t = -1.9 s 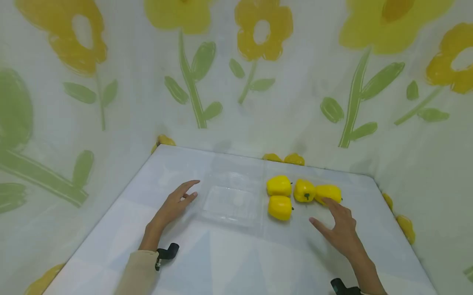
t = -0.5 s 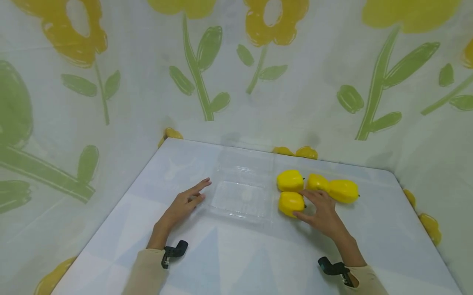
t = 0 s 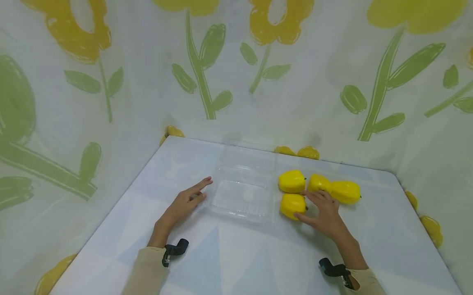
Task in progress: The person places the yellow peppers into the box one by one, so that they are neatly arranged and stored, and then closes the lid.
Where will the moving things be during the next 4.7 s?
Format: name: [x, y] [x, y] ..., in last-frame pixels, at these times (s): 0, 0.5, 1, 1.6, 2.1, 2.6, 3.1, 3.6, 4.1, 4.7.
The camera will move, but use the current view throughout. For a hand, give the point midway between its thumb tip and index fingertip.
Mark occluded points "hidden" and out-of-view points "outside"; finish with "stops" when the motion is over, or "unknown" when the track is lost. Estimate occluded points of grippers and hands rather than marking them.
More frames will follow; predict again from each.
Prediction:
yellow bell pepper: [293, 206] [294, 203] [292, 195] [278, 189] [269, 186] [259, 185] [252, 183] [242, 182] [235, 182] [232, 181]
right hand: [296, 206] [298, 203] [296, 195] [282, 190] [272, 187] [262, 185] [254, 183] [243, 182] [236, 181] [233, 181]

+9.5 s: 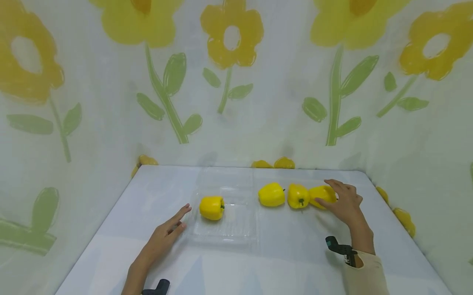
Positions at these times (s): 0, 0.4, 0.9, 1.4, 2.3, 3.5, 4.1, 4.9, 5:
yellow bell pepper: [322, 197] [322, 196] [322, 196] [327, 194] [324, 188] [297, 186] [287, 186] [274, 187] [272, 188]
right hand: [319, 190] [321, 192] [325, 195] [330, 194] [329, 188] [302, 187] [292, 187] [277, 189] [275, 189]

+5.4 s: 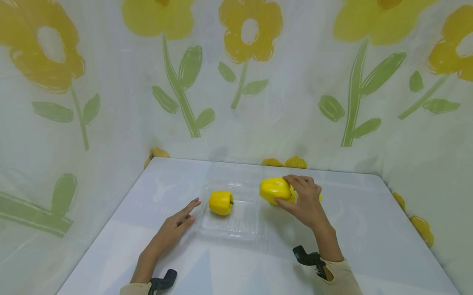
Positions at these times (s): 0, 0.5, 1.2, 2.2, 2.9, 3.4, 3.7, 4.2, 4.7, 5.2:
yellow bell pepper: [274, 190] [267, 192] [256, 191] [249, 198] [247, 202] stops
right hand: [277, 191] [270, 192] [258, 193] [250, 199] [248, 202] [248, 203] [249, 201] [272, 189] [293, 183] [305, 183]

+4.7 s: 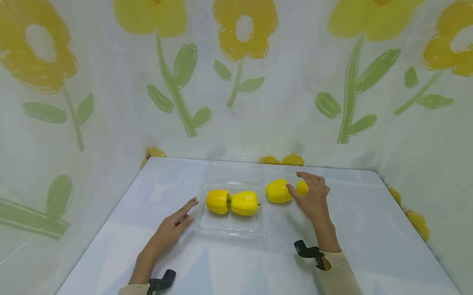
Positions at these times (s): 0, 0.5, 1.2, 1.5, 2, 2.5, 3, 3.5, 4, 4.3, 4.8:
yellow bell pepper: [304, 190] [304, 190] [304, 190] [304, 190] [306, 192] [307, 192] [308, 187] [303, 182] [294, 178] [288, 177] [269, 182]
right hand: [291, 181] [302, 181] [307, 184] [307, 185] [308, 188] [309, 190] [310, 185] [306, 181] [297, 179] [291, 179] [271, 184]

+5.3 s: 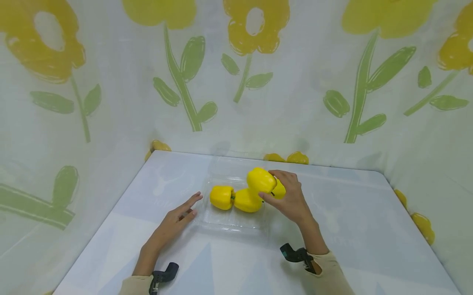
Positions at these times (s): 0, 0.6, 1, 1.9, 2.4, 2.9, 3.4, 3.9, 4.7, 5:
yellow bell pepper: [261, 182] [246, 186] [237, 190] [220, 200] [216, 205] [216, 210] stops
right hand: [262, 184] [248, 188] [238, 192] [222, 202] [220, 206] [218, 212] [218, 212] [218, 213] [230, 200] [245, 191]

